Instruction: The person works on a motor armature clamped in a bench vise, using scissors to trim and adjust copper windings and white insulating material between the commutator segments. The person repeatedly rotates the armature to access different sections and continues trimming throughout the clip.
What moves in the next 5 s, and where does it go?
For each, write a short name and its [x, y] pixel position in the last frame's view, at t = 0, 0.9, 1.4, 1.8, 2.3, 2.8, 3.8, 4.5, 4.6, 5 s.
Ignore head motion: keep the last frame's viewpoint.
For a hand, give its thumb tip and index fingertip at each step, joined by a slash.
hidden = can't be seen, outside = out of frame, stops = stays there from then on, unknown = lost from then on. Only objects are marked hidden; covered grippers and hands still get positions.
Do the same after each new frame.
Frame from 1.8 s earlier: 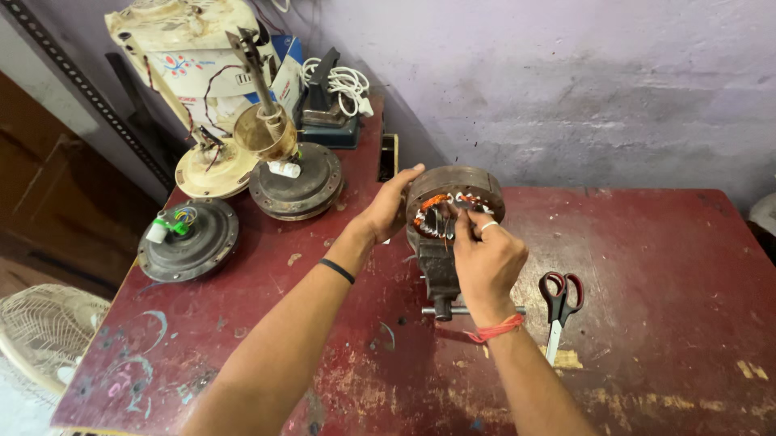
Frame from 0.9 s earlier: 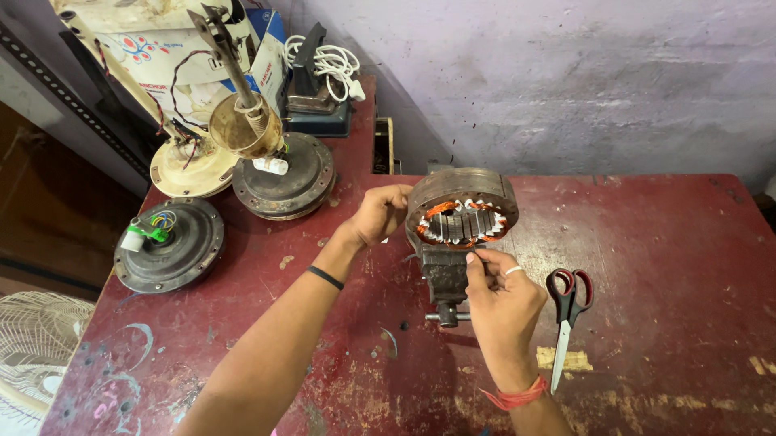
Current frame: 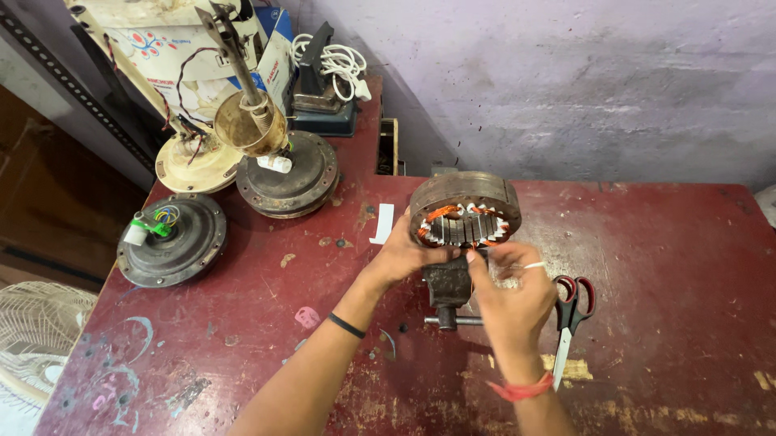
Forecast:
left hand: [456, 255]/[448, 204] [451, 267]/[447, 200] [448, 257]/[437, 199] [453, 269]/[445, 210] [451, 258]/[441, 215] [448, 256]/[442, 211] [448, 257]/[444, 212] [448, 256]/[448, 217] stops
right hand: [474, 259]/[494, 252] [469, 264]/[475, 211] [464, 258]/[467, 208] [469, 263]/[470, 210] [469, 264]/[471, 219] [469, 262]/[471, 206] [469, 261]/[469, 210] stops

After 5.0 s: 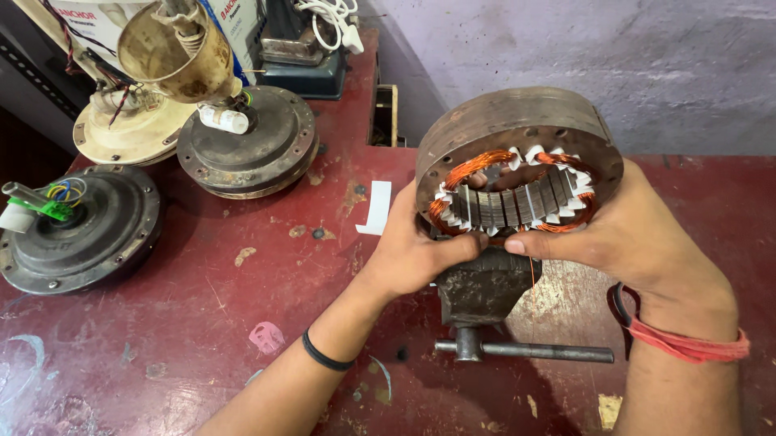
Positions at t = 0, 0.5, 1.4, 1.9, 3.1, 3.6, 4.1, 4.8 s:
left hand: [482, 241]/[479, 182] [482, 244]/[478, 182] [485, 250]/[483, 179] [483, 247]/[481, 185] [483, 248]/[472, 153] [491, 250]/[474, 160] [483, 246]/[473, 165] [480, 242]/[466, 168]

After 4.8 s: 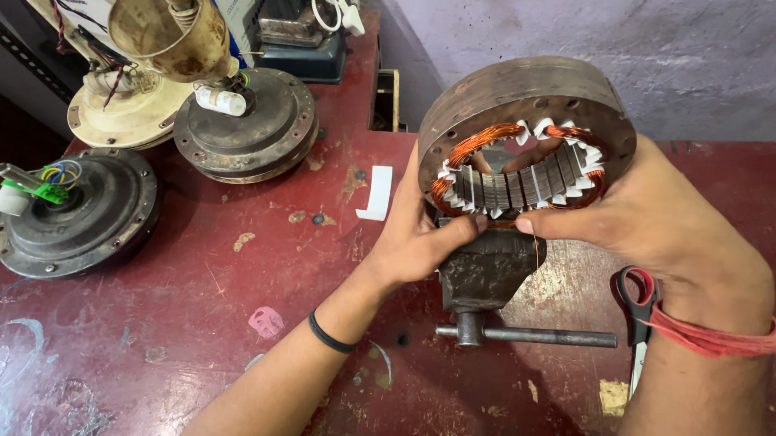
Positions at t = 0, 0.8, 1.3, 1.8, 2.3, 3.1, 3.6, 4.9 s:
red and black scissors: [639, 327] [639, 327] [643, 348] outside [559, 368] [548, 361] [558, 364] [555, 345]
left hand: [481, 223]/[467, 146] [481, 224]/[471, 148] [482, 227]/[487, 159] [486, 229]/[496, 161] [484, 224]/[490, 158] [482, 222]/[488, 156] [483, 219]/[497, 174] [478, 223]/[499, 175]
right hand: [519, 225]/[516, 144] [710, 168]/[766, 127] [637, 401]/[670, 381] [604, 288]/[627, 295] [527, 284]/[541, 285] [522, 284]/[533, 274] [518, 282]/[537, 274] [519, 271]/[528, 252]

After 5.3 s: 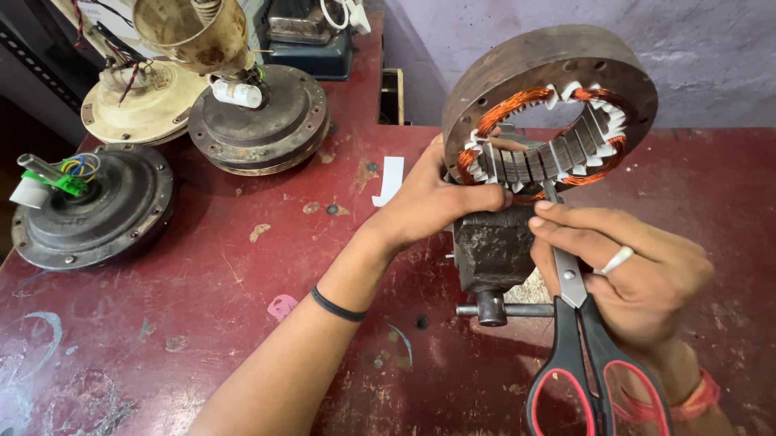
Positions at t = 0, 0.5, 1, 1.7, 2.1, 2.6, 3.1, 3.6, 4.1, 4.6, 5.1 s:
red and black scissors: [575, 303] [580, 335] [571, 309] [583, 292] [620, 326] [727, 262] [717, 239] [686, 227] [681, 239] outside [714, 36]
left hand: [500, 197]/[520, 153] [503, 198]/[502, 144] [495, 196]/[491, 139] [497, 203]/[497, 142] [497, 199]/[494, 140] [502, 202]/[501, 150] [501, 203]/[511, 133] [500, 199]/[508, 142] [519, 206]/[518, 156] stops
right hand: [547, 237]/[540, 212] [549, 235]/[563, 226] [518, 232]/[531, 222] [518, 227]/[528, 214] [556, 243]/[573, 238] [600, 228]/[611, 224] [591, 216]/[592, 205] [568, 200]/[576, 191] [567, 217]/[574, 205] [757, 122]/[750, 106] [641, 41]/[619, 48]

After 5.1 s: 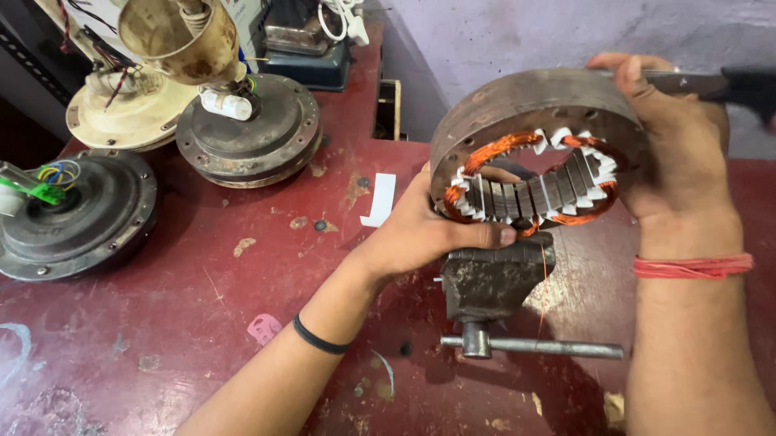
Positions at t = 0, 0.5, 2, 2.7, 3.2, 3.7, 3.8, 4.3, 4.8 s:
red and black scissors: [715, 85] [566, 64] [541, 65] [510, 69] [515, 71] [518, 64] stops
right hand: [640, 84]/[618, 88] [591, 108]/[562, 104] [579, 120]/[559, 127] [575, 115]/[552, 108] [573, 105]/[553, 99] [575, 107]/[557, 102] [575, 108]/[557, 103] [578, 106]/[561, 101] [581, 103]/[564, 100]

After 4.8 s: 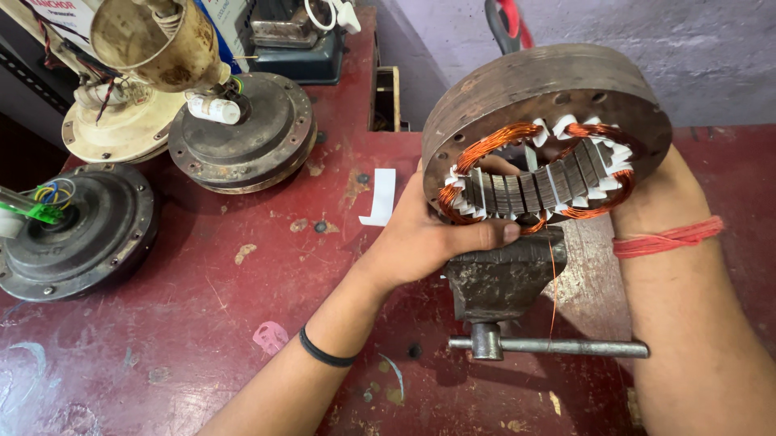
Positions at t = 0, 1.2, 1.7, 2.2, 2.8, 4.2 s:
red and black scissors: [512, 36] [534, 35] [530, 34] [530, 31] [518, 46] [535, 40]
copper wire coil: [532, 226] [532, 228] [533, 228] [535, 227] [536, 218] [549, 224]
left hand: [515, 239]/[511, 186] [512, 238]/[509, 169] [511, 236]/[503, 156] [513, 233]/[499, 150] [511, 231]/[504, 162] [528, 235]/[516, 160]
right hand: [587, 80]/[568, 77] [572, 91]/[558, 88] [574, 92]/[560, 90] [569, 107]/[556, 105] [556, 115]/[545, 114] [535, 79]/[526, 84]

